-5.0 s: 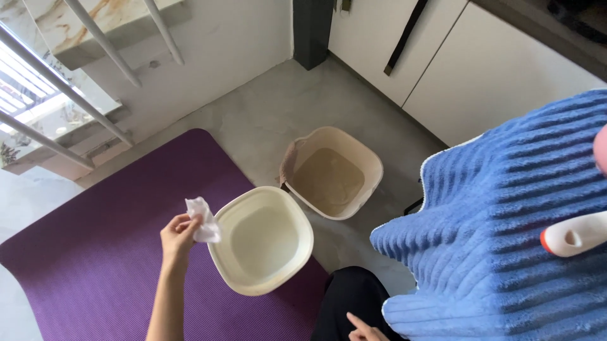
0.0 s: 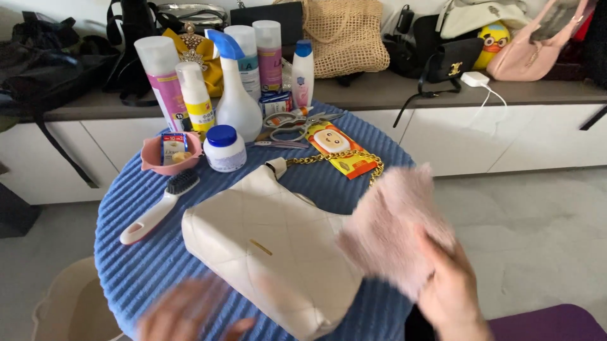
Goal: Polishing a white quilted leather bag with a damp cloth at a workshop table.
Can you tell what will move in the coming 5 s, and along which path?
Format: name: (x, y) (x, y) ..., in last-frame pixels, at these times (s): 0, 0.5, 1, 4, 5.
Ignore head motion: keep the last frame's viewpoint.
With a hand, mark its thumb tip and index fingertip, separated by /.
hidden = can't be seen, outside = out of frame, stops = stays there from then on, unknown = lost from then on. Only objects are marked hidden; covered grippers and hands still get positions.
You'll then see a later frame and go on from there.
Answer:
white quilted leather bag with gold chain: (275, 251) (281, 217) (264, 235) (278, 245) hidden
pink and grey cleaning cloth: (394, 227) (207, 221) (320, 244) (244, 185) (244, 209)
left hand: (238, 313)/(222, 278) (201, 265)/(191, 248) (202, 259)/(198, 247) (318, 281)/(297, 281) unknown
right hand: (418, 232)/(394, 208) (206, 231)/(190, 210) (331, 276)/(306, 270) (248, 213)/(230, 196) (254, 234)/(236, 215)

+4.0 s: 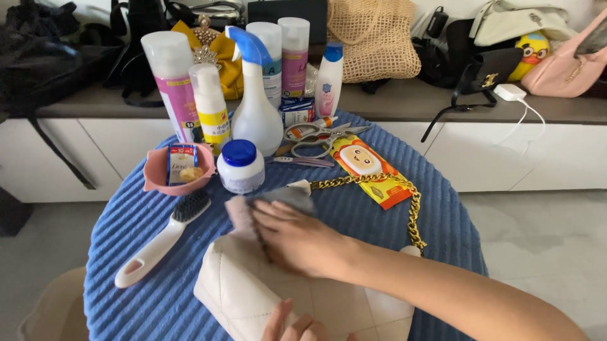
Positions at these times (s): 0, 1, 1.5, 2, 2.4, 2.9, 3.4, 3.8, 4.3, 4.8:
white quilted leather bag with gold chain: (303, 289) hidden hidden (294, 286) (305, 285) (299, 281) (294, 277) (297, 278) (315, 337) (315, 337)
pink and grey cleaning cloth: (266, 213) (267, 246) (272, 199) (345, 276) (407, 318) (399, 289) (404, 292) (366, 302) (352, 246) (179, 211)
right hand: (270, 247)/(248, 225) (278, 279)/(257, 252) (278, 215)/(264, 202) (369, 308)/(341, 279) outside/(397, 322) outside/(357, 299) (418, 340)/(374, 291) outside (358, 240)/(331, 217) (353, 280)/(322, 244)

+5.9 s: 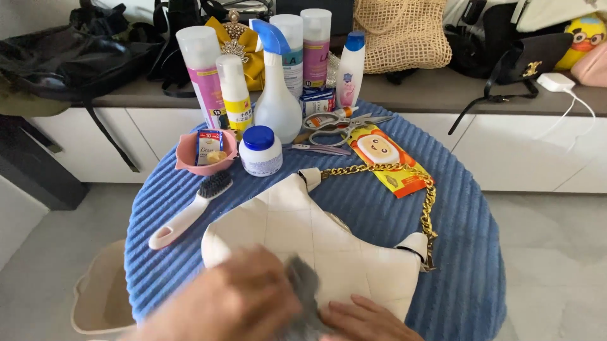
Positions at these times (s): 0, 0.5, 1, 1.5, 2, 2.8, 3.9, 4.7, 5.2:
white quilted leather bag with gold chain: (313, 254) (312, 263) (305, 253) (326, 236) (315, 240) (384, 216) (365, 188) (353, 186) (358, 186)
pink and grey cleaning cloth: (299, 301) (229, 229) (306, 323) (264, 245) (391, 295) (524, 208) (350, 216) (386, 201) (362, 215)
left hand: (295, 303)/(283, 301) (223, 251)/(224, 229) (313, 334)/(339, 331) (239, 263)/(248, 236) (299, 295)/(300, 238) (278, 262)/(243, 187) (303, 224)/(315, 207) (310, 217)/(298, 230) (304, 221)/(300, 226)
right hand: outside/(320, 331) outside/(324, 339) (383, 335)/(363, 323) (410, 292)/(403, 275) (433, 288)/(422, 270) (468, 160)/(468, 164) (335, 256)/(302, 216) (362, 230)/(339, 194) (332, 241)/(307, 209)

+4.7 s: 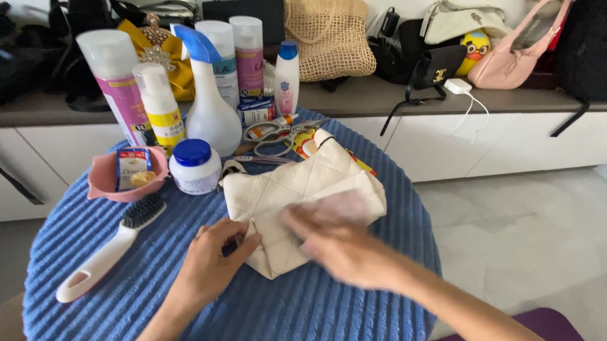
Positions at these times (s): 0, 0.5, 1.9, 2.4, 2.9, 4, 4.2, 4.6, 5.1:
white quilted leather bag with gold chain: (299, 197) (304, 196) (307, 198) (304, 202) (303, 211) (300, 209) (299, 210) (306, 212) (304, 203)
pink and grey cleaning cloth: (332, 210) (310, 227) (290, 231) (287, 240) (361, 241) (374, 212) (379, 214) (401, 226) (309, 234)
left hand: (258, 235)/(246, 251) (252, 241)/(248, 247) (242, 247)/(244, 252) (233, 251)/(253, 216) (265, 254)/(254, 218) (272, 257)/(254, 216) (273, 257)/(255, 216) (267, 259)/(249, 248) (260, 262)/(253, 247)
right hand: (312, 242)/(286, 208) (282, 260)/(253, 230) (287, 266)/(245, 261) (273, 276)/(238, 252) (377, 245)/(351, 251) (361, 194)/(370, 183) (374, 210)/(379, 195) (401, 222)/(398, 207) (298, 257)/(292, 207)

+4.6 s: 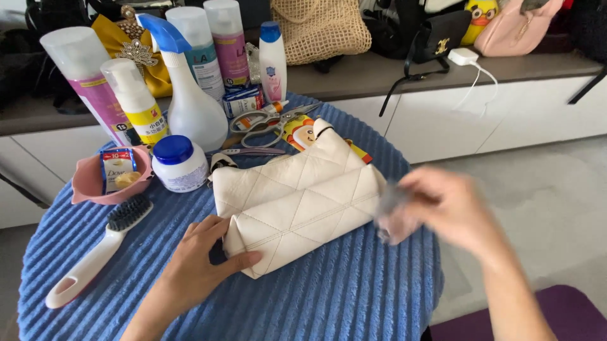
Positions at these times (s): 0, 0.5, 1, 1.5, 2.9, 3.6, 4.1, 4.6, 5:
white quilted leather bag with gold chain: (296, 204) (294, 195) (285, 208) (306, 192) hidden hidden (317, 250) (322, 231) (313, 125)
pink and grey cleaning cloth: (396, 213) (297, 228) (329, 181) (227, 242) (268, 218) (335, 283) (435, 201) (393, 156) (412, 120)
left hand: (258, 254)/(241, 243) (250, 258)/(244, 242) (249, 256)/(246, 236) (246, 262)/(241, 241) unknown
right hand: (396, 208)/(392, 193) (286, 252)/(277, 200) (321, 186)/(310, 171) (240, 248)/(214, 215) (287, 225)/(257, 233) (308, 339)/(287, 327) (429, 193)/(418, 186) (373, 138)/(376, 131) (411, 127)/(425, 108)

